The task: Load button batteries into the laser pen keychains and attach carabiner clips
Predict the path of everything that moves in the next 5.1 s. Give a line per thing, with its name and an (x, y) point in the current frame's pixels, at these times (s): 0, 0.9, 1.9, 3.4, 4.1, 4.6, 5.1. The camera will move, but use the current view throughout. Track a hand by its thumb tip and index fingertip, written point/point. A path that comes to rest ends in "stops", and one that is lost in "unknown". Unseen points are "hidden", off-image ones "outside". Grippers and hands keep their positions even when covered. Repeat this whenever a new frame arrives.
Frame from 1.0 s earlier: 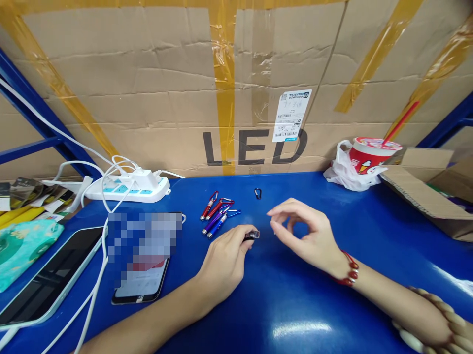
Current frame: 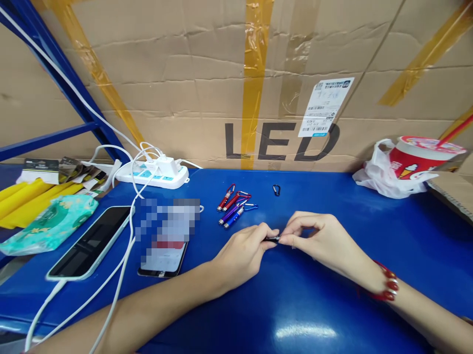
left hand: (271, 242)/(277, 246) (272, 242)/(283, 242) (273, 246)/(276, 253) (274, 247)/(279, 250) (276, 243)/(285, 237) (277, 245)/(285, 244) (278, 248)/(285, 253)
right hand: (276, 237)/(284, 243) (280, 242)/(289, 251) (273, 247)/(285, 268) (281, 242)/(286, 248) (281, 240)/(285, 244) (285, 244)/(287, 245) (287, 248)/(288, 255)

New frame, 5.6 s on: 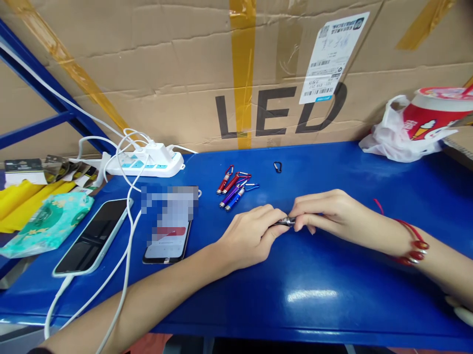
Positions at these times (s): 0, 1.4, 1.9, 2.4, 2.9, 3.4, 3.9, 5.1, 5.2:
black laser pen keychain: (283, 222) (277, 216) (272, 208) (262, 199) (264, 202) (276, 208) (283, 215) (278, 215) (280, 218)
left hand: (283, 224)/(288, 231) (277, 217)/(286, 214) (273, 210)/(280, 207) (266, 202)/(273, 198) (269, 203)/(276, 199) (281, 209)/(278, 212) (284, 216)/(279, 220) (279, 219)/(285, 218) (282, 221)/(287, 222)
right hand: (294, 222)/(296, 234) (280, 211)/(290, 233) (289, 212)/(286, 204) (281, 208)/(274, 194) (298, 187)/(282, 182) (289, 214)/(284, 206) (298, 224)/(293, 213) (283, 216)/(292, 217) (289, 216)/(294, 226)

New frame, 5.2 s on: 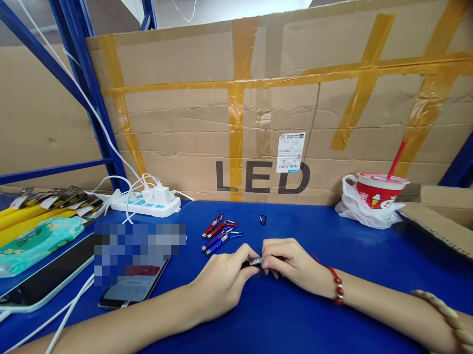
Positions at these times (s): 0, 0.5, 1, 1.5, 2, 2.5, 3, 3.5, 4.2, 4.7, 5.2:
black laser pen keychain: (253, 263) (252, 264) (255, 260) (252, 259) (248, 252) (249, 258) (267, 288) (268, 291) (267, 291) (251, 260) (247, 259)
left hand: (254, 267)/(260, 269) (251, 265)/(250, 277) (255, 263)/(267, 263) (254, 263)/(265, 263) (249, 256)/(258, 254) (254, 263)/(261, 261) (265, 294)/(280, 292) (265, 297)/(280, 293) (264, 298)/(275, 292) (255, 265)/(263, 260) (254, 262)/(260, 261)
right hand: (258, 258)/(268, 275) (253, 251)/(272, 282) (263, 245)/(273, 289) (258, 251)/(272, 290) (265, 241)/(281, 265) (276, 229)/(299, 254) (273, 230)/(295, 253) (270, 234)/(294, 256) (271, 235)/(280, 248) (263, 239)/(261, 246) (258, 247)/(256, 255)

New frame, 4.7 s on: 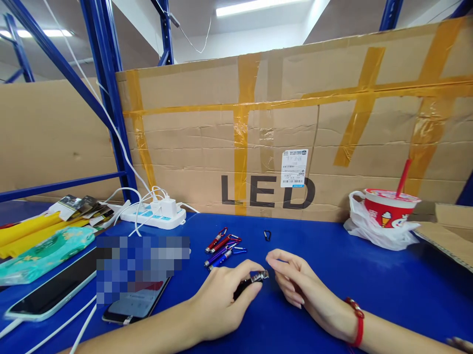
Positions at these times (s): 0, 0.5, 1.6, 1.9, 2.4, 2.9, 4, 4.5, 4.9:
left hand: (258, 284)/(266, 279) (257, 280)/(263, 280) (256, 278)/(261, 279) (256, 278)/(262, 277) (256, 282)/(264, 278) (256, 285)/(265, 282) (254, 285)/(258, 289) (257, 286)/(264, 284) (253, 277)/(262, 284)
right hand: (266, 257)/(265, 263) (261, 265)/(259, 273) (259, 268)/(253, 268) (260, 266)/(256, 268) (261, 270)/(261, 273) (260, 272)/(261, 274) (259, 284)/(267, 287) (258, 279)/(269, 292) (257, 275)/(265, 287)

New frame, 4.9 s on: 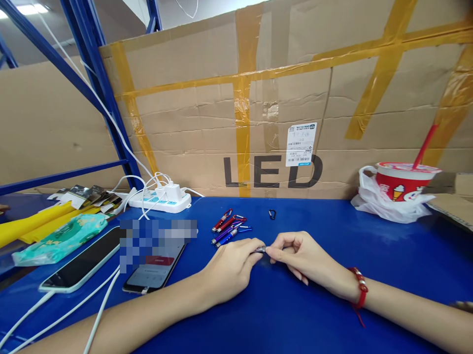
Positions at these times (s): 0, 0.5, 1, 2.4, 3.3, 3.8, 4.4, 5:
right hand: (263, 250)/(271, 260) (280, 253)/(270, 256) (270, 255)/(270, 259) (266, 256)/(266, 249) (262, 257)/(264, 251) (264, 256)/(264, 251) (270, 252)/(280, 257) (280, 280)/(292, 294)

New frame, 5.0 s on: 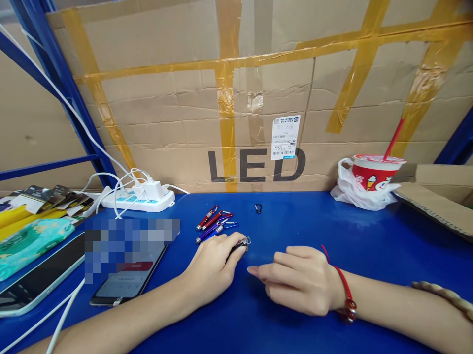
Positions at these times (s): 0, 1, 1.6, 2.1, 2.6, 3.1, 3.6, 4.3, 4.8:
right hand: (264, 277)/(276, 289) (255, 283)/(247, 276) (256, 282)/(248, 271) (257, 280)/(251, 274) (261, 267)/(258, 284) (253, 236)/(257, 241) (254, 237)/(263, 238) (262, 232)/(252, 221) (268, 238)/(260, 237)

